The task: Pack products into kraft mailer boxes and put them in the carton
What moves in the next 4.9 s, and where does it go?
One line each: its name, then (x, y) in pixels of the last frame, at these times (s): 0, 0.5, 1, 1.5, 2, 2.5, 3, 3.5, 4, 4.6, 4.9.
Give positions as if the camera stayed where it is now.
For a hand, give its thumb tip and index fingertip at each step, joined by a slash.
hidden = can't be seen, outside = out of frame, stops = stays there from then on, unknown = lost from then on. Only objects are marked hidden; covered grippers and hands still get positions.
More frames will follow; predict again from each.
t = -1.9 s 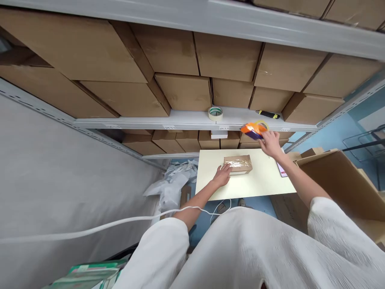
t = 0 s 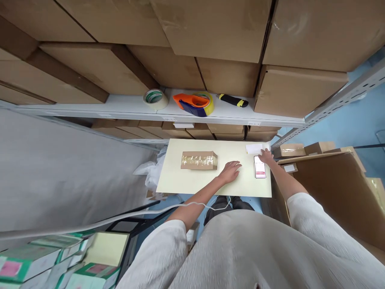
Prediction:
white shipping label: (254, 149) (253, 147) (251, 147) (249, 146) (249, 146) (241, 145) (230, 148) (213, 153) (197, 158) (198, 160) (197, 161)
left hand: (237, 172)/(242, 166) (246, 159)/(249, 156) (250, 152)/(250, 147) (247, 151)/(247, 147) (241, 150)/(241, 148) (231, 148)/(233, 146) (228, 150)/(228, 146) (206, 156)/(204, 148) (187, 162)/(183, 156) (187, 163)/(184, 156) (188, 164)/(186, 158)

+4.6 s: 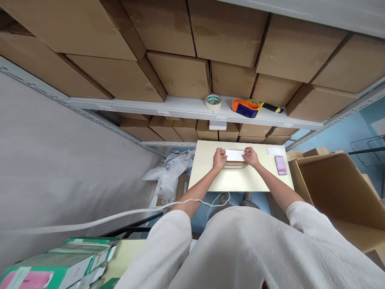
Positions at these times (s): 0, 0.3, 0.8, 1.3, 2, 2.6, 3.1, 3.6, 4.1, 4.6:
taped kraft mailer box: (235, 160) (235, 160) (235, 160) (235, 160) (235, 161) (273, 179) (325, 199) (340, 192) (326, 196) (306, 202)
white shipping label: (235, 155) (233, 156) (235, 156) (233, 157) (236, 160) (273, 178) (324, 198) (339, 191) (326, 196) (306, 202)
left hand: (226, 157)/(224, 151) (226, 158)/(225, 153) (225, 158)/(227, 155) (229, 166)/(230, 153) (227, 169)/(233, 151) (262, 181)/(273, 169) (311, 199)/(330, 190) (323, 187)/(339, 179) (313, 183)/(321, 181) (321, 191)/(324, 193)
right hand: (244, 155)/(245, 150) (243, 157)/(243, 152) (243, 157)/(243, 153) (232, 166)/(237, 154) (240, 170)/(239, 151) (273, 190)/(279, 171) (324, 213)/(336, 194) (339, 207)/(351, 195) (325, 208)/(334, 201) (307, 213)/(314, 206)

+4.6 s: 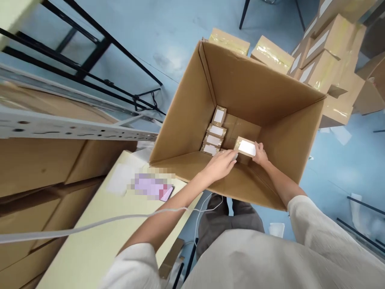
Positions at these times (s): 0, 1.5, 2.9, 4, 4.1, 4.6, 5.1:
taped kraft mailer box: (247, 148) (242, 160) (244, 159) (261, 211) hidden hidden hidden
white shipping label: (247, 148) (242, 161) (242, 158) (261, 211) hidden hidden hidden
right hand: (254, 158)/(255, 143) (247, 164)/(249, 155) (240, 157)/(241, 155) (227, 171)/(218, 165) (214, 183)/(204, 177) outside outside

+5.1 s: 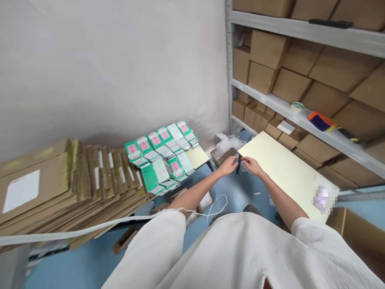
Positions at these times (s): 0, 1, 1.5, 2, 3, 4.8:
green and pink product box: (186, 163) (186, 163) (189, 163) (190, 163) (194, 161) (265, 153)
left hand: (237, 164)/(240, 158) (188, 168)/(187, 163) (188, 171)/(185, 165) (191, 169)/(188, 163) (191, 163)/(195, 165) (270, 155)/(269, 156)
right hand: (243, 162)/(240, 160) (196, 161)/(193, 163) (192, 169)/(187, 167) (193, 168)/(192, 165) (195, 166)/(196, 166) (267, 157)/(266, 157)

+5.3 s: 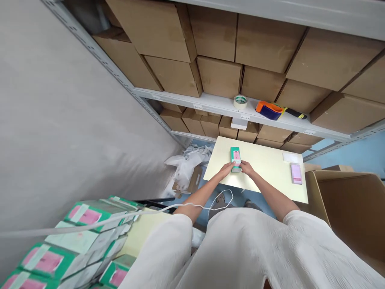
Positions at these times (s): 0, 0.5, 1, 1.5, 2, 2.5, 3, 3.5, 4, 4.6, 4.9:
left hand: (236, 161)/(238, 164) (228, 159)/(229, 163) (228, 151)/(231, 153) (228, 146)/(228, 146) (225, 153)/(227, 150) (224, 155)/(229, 149) (225, 155)/(229, 149) (227, 158)/(227, 148) (227, 158)/(228, 148) (231, 157)/(229, 148) (228, 154)/(229, 148)
right hand: (239, 165)/(236, 162) (235, 165)/(233, 165) (236, 153)/(235, 152) (236, 148)/(238, 145) (232, 158)/(236, 146) (232, 158)/(232, 149) (232, 153)/(232, 150) (237, 148)/(239, 144) (231, 154)/(233, 149) (238, 154)/(236, 148) (238, 154)/(234, 149)

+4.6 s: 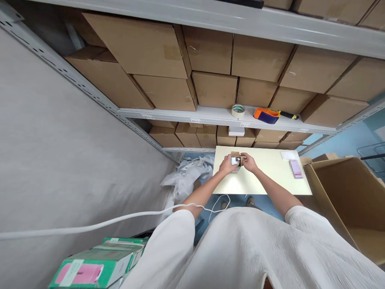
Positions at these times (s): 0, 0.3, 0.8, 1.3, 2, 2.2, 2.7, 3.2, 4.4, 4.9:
green and pink product box: (235, 162) (235, 162) (235, 164) (233, 165) (232, 166) (232, 166) (233, 165) (227, 158) (225, 150) (225, 150)
light blue bottle: hidden (236, 161) (235, 162) (234, 162) (233, 162) (233, 162) (234, 160) (234, 150) (240, 157) (243, 158)
right hand: (243, 160)/(239, 154) (243, 160)/(238, 156) (240, 160)/(237, 157) (234, 165)/(235, 161) (234, 164)/(235, 160) (234, 165)/(235, 161) (235, 162)/(236, 156) (240, 146)/(242, 144) (245, 145)/(245, 145) (247, 145)/(250, 143)

